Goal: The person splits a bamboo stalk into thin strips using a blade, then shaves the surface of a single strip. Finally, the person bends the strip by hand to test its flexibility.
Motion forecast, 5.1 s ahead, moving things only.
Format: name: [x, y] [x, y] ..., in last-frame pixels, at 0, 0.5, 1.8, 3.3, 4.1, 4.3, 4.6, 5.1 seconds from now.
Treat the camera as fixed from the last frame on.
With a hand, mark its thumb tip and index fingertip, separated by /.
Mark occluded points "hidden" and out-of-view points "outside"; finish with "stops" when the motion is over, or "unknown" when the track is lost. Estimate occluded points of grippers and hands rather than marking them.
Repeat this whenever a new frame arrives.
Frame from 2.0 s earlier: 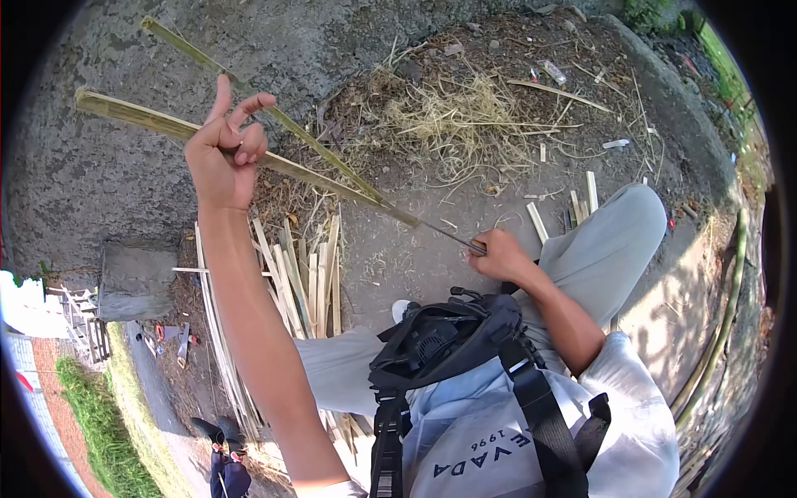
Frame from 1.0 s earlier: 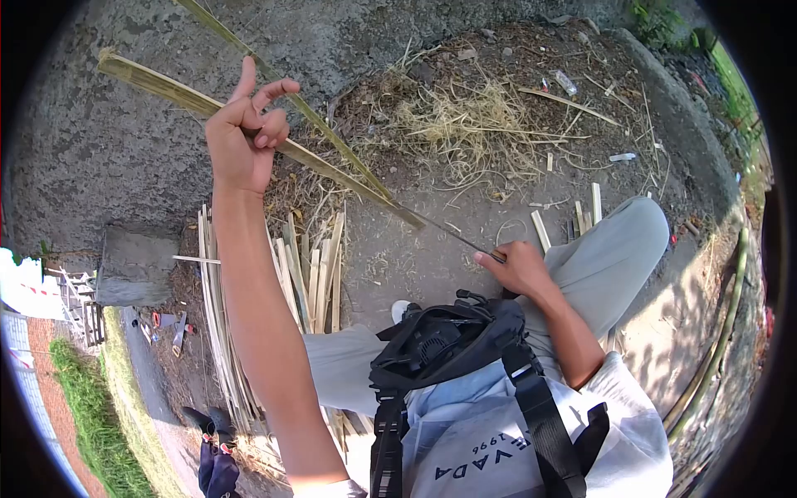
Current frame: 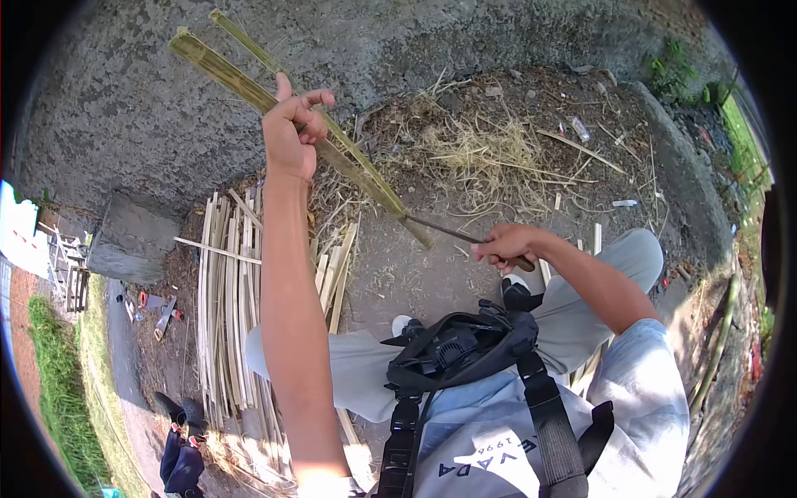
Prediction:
wide bamboo strip: [326, 149] [354, 153] [343, 155] [313, 165] [361, 152] [363, 164] [380, 150] [351, 120]
thin bamboo strip: [329, 122] [354, 117] [349, 145] [317, 124] [358, 114] [373, 120] [383, 106] [364, 90]
machete with wooden handle: [467, 238] [471, 247] [466, 250] [469, 249] [494, 242] [496, 243] [478, 231] [450, 227]
left hand: [308, 112]/[284, 79] [345, 111]/[318, 67] [327, 119]/[306, 77] [293, 128]/[284, 103] [351, 114]/[353, 90] [345, 134]/[362, 92] [372, 107]/[372, 89] [356, 86]/[329, 76]
right hand: [470, 246]/[483, 263] [500, 271]/[505, 268] [492, 279]/[495, 281] [495, 271]/[496, 262] [532, 268]/[527, 251] [533, 269]/[529, 252] [499, 251]/[498, 236] [469, 245]/[469, 233]

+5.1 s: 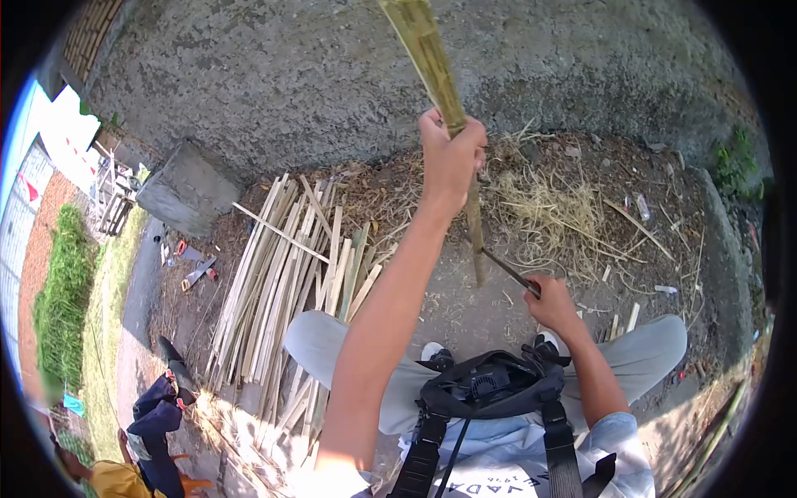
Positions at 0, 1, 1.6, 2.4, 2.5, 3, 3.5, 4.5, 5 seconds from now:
wide bamboo strip: [466, 156] [486, 177] [483, 191] [478, 178] [476, 179] [480, 180] [499, 176] [495, 164] [496, 148]
thin bamboo strip: [487, 134] [461, 97] [489, 153] [493, 157] [492, 158] [500, 160] [524, 159] [502, 139] [503, 140]
machete with wooden handle: [513, 274] [500, 280] [506, 291] [501, 288] [501, 289] [506, 285] [512, 272] [500, 294] [510, 285]
left hand: [481, 128]/[455, 108] [503, 175]/[473, 108] [495, 167]/[479, 106] [486, 142]/[486, 102] [486, 143]/[486, 102] [494, 143]/[488, 102] [518, 131]/[508, 92] [509, 124]/[510, 103] [505, 115]/[499, 86]
right hand: [526, 294]/[528, 283] [509, 297]/[519, 299] [500, 305]/[508, 314] [500, 282]/[508, 305] [500, 282]/[510, 304] [503, 280]/[517, 297] [511, 273]/[526, 288] [495, 288]/[498, 313] [514, 303]/[516, 299]

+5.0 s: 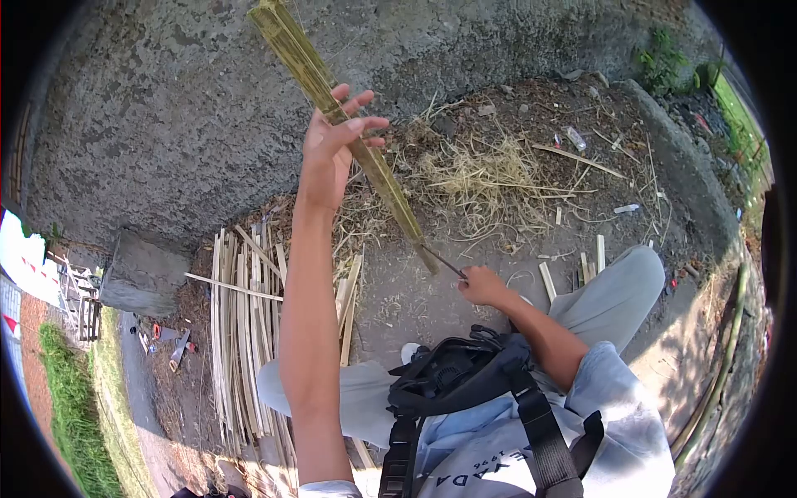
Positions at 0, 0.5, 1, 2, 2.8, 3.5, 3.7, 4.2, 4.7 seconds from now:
wide bamboo strip: [361, 154] [350, 166] [357, 171] [363, 165] [391, 177] [370, 180] [376, 185] [392, 183] [367, 187]
thin bamboo strip: [365, 143] [347, 140] [345, 139] [362, 139] [408, 139] [374, 145] stops
machete with wooden handle: [453, 269] [449, 267] [441, 251] [446, 272] [445, 255] [437, 266] [450, 278] [449, 259] [443, 275]
left hand: [352, 119]/[348, 88] [323, 126]/[335, 93] [329, 122]/[338, 90] [311, 121]/[355, 94] [398, 135]/[369, 104] [372, 149]/[349, 114] [382, 154]/[352, 109] [399, 150]/[376, 116] [368, 151]/[332, 109]
right hand: [463, 286]/[465, 281] [458, 281]/[462, 279] [441, 255]/[446, 260] [439, 272]/[454, 289] [466, 264]/[468, 263] [439, 274]/[444, 277] [454, 294]/[460, 294] [467, 258]/[471, 257] [445, 280]/[452, 286]

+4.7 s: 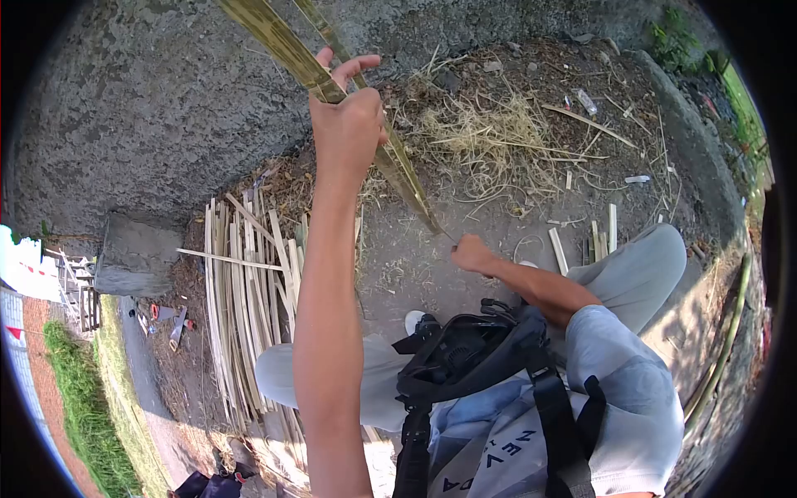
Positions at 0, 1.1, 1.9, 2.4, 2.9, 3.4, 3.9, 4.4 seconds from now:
wide bamboo strip: [371, 143] [418, 135] [242, 250] [227, 217] [578, 57] [647, 146] [614, 171] [622, 163]
thin bamboo strip: [371, 102] [419, 111] [456, 145] [456, 145] [456, 145] [456, 145] [459, 133] [441, 112]
machete with wooden handle: [451, 240] [480, 212] [511, 212] [516, 129] [562, 134] [658, 128] [652, 157] [642, 154]
left hand: [373, 98]/[325, 51] [413, 75]/[371, 31] [222, 214]/[183, 176] [213, 182]/[166, 86] outside [420, 203]/[404, 192] [435, 241]/[419, 227] [399, 209]/[397, 215]
right hand: [453, 246]/[461, 253] [490, 217]/[491, 215] [523, 223]/[534, 220] [508, 210]/[536, 201] [526, 181]/[558, 170] [601, 152]/[620, 164] [613, 160]/[624, 171] [602, 157]/[616, 170]

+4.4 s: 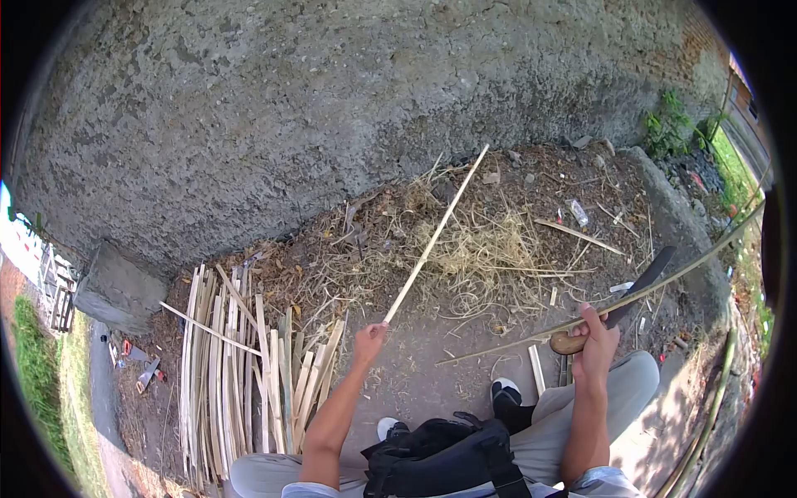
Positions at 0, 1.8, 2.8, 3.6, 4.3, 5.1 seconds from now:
wide bamboo strip: [604, 311] [566, 335] [516, 319] [488, 342] [485, 344] [477, 345]
thin bamboo strip: [436, 234] outside hidden hidden hidden hidden
machete with wooden handle: [625, 301] [613, 326] [567, 324] [546, 340] [566, 331] [567, 327]
left hand: [383, 326]/[381, 330] outside [197, 482]/[182, 478] [413, 380]/[413, 367] [337, 355]/[337, 352] [293, 348]/[296, 350]
right hand: [585, 307]/[597, 318] [588, 312]/[590, 316] [591, 296]/[582, 302] [540, 314]/[531, 319] [539, 310]/[541, 312] [543, 306]/[543, 310]

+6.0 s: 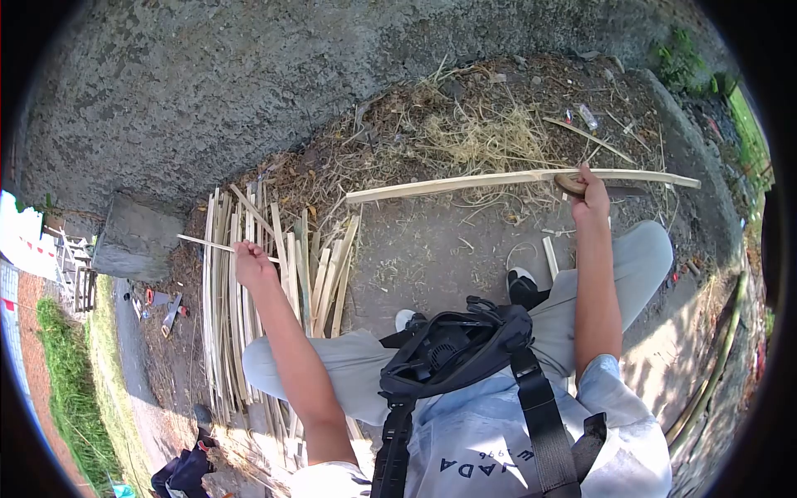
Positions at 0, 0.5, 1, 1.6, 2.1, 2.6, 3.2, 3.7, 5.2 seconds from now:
wide bamboo strip: [523, 177] [515, 170] [496, 190] [498, 191] [533, 168] [496, 180] [486, 185] [487, 186] [281, 185]
machete with wooden handle: [604, 188] [576, 187] [578, 197] [583, 199] [578, 186] [582, 200] [574, 200] [573, 199] [466, 223]
left hand: [240, 239]/[245, 239] [418, 268]/[417, 255] [388, 213]/[394, 213] [382, 219]/[386, 225] [340, 223]/[346, 226] [340, 203]/[334, 195] [330, 211]/[325, 201] [292, 211]/[296, 210] [116, 169]/[138, 203]
right hand: [582, 162]/[584, 167] [584, 168]/[583, 172] [553, 174]/[553, 176] [557, 175]/[558, 179] [591, 168]/[590, 172] [566, 174]/[566, 178] [560, 174]/[561, 180] [558, 175]/[560, 181] [485, 246]/[493, 246]

